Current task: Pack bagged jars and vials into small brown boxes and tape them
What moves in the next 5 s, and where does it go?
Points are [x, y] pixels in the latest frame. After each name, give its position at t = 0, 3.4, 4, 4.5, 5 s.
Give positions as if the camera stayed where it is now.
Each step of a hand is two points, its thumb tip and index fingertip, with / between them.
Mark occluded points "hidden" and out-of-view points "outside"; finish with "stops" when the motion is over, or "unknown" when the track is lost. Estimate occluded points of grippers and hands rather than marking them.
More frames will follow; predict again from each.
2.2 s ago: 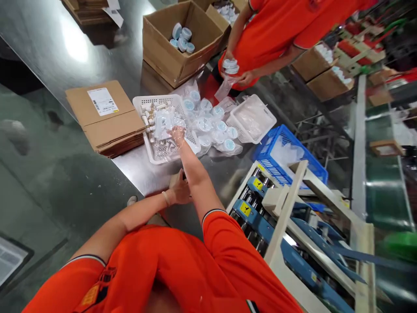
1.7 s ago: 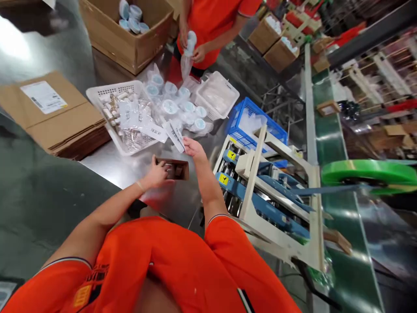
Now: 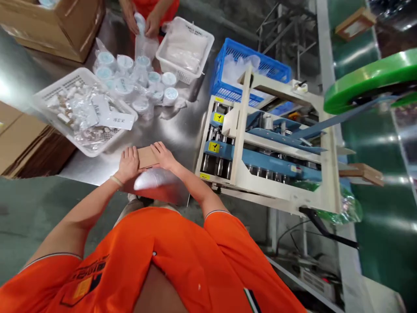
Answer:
small brown cardboard box: [14, 135] [169, 159] [169, 154] [144, 155] [144, 158]
bagged white jars: hidden hidden [142, 108] [142, 108] [152, 105]
left hand: [153, 163]/[138, 150] [161, 162]/[155, 161] [163, 151]/[145, 135] [142, 164]/[131, 147] [140, 166]/[133, 148]
right hand: [151, 168]/[147, 147] [172, 163]/[171, 165] [166, 157]/[176, 144] unknown

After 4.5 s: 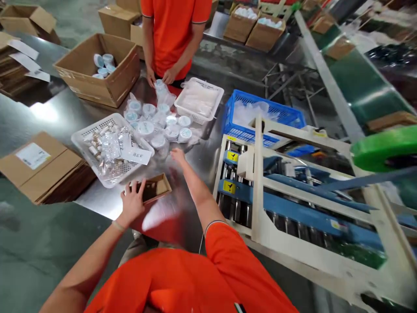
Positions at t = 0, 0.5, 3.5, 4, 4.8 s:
small brown cardboard box: [154, 189] [154, 191] hidden [164, 188] [158, 192]
white printed sachet: [137, 156] [137, 156] [119, 143] [133, 156] [160, 183]
clear plastic bag: [116, 152] [116, 152] [116, 152] [122, 156] [133, 162]
bagged white jars: [160, 144] [168, 144] hidden hidden hidden

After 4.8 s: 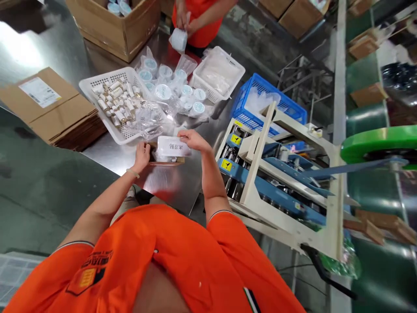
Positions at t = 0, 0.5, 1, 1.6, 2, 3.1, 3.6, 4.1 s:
small brown cardboard box: [166, 157] [163, 158] [165, 156] [170, 154] [216, 142] hidden hidden hidden
white printed sachet: [174, 146] [163, 153] [164, 150] hidden hidden hidden hidden hidden
clear plastic bag: [153, 123] [153, 123] [153, 123] [153, 123] [153, 123] [144, 104] [94, 7] [66, 60]
left hand: [150, 142]/[148, 147] [150, 146]/[147, 146] [161, 153]/[157, 153] [171, 162]/[165, 145] [216, 152]/[212, 135] [127, 75]/[121, 76] outside [98, 70]/[79, 63]

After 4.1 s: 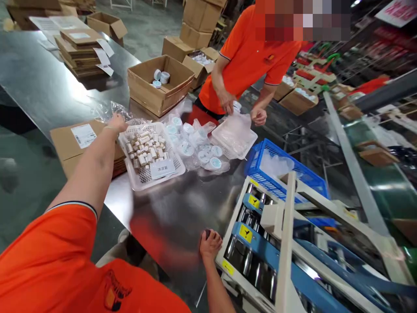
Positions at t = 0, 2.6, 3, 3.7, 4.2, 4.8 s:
small brown cardboard box: [79, 143] [190, 226] [185, 219] [179, 213] [178, 218] [180, 219]
clear plastic bag: [114, 113] [126, 108] stops
bagged white jars: [217, 164] [217, 164] [217, 164] [217, 164] [221, 165] [220, 179]
left hand: [136, 122]/[122, 115] [180, 223]/[179, 223] [186, 216]/[182, 194] [165, 227]/[177, 204] [156, 224]/[170, 206] [165, 226]/[173, 203]
right hand: [206, 232]/[207, 232] [193, 225]/[192, 232] [180, 226]/[193, 210] unknown

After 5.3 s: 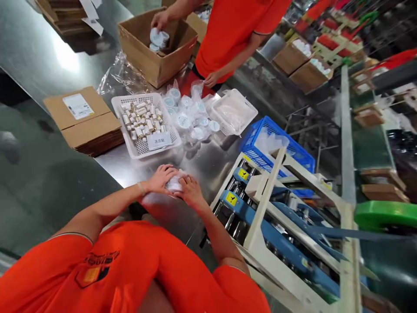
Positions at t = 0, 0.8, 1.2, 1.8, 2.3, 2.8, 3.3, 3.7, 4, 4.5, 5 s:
small brown cardboard box: [175, 189] [173, 183] [178, 185] [180, 184] [181, 185] [177, 184] [173, 183] [172, 181] [167, 182] [205, 170] [250, 186]
white printed sachet: [159, 140] [159, 140] [159, 140] [158, 140] [169, 126] [171, 180] [174, 183] [173, 178] hidden hidden hidden
small white and gold vial: hidden [154, 123] [179, 184] hidden hidden hidden hidden hidden hidden hidden hidden
left hand: [173, 196]/[178, 175] [177, 196]/[178, 189] [175, 196]/[170, 191] stops
right hand: [173, 193]/[175, 185] [152, 127]/[155, 123] [179, 189]/[179, 190] [159, 137]/[159, 132] [169, 127]/[170, 125] [175, 181]/[174, 180] [181, 188]/[181, 187] [178, 176]/[184, 169] [164, 195]/[173, 174] [194, 190]/[204, 185] [194, 198]/[194, 197]

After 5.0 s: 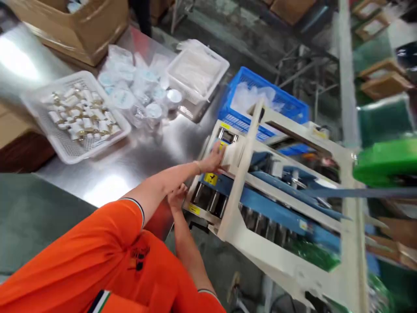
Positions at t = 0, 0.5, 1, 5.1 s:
small brown cardboard box: [10, 130] outside [21, 130] [133, 172]
left hand: [224, 171]/[225, 144] outside [5, 169]/outside [130, 184]/[123, 157]
right hand: [171, 186]/[171, 185] [108, 151]/[106, 152] [32, 125]/[39, 121] [139, 180]/[134, 156]

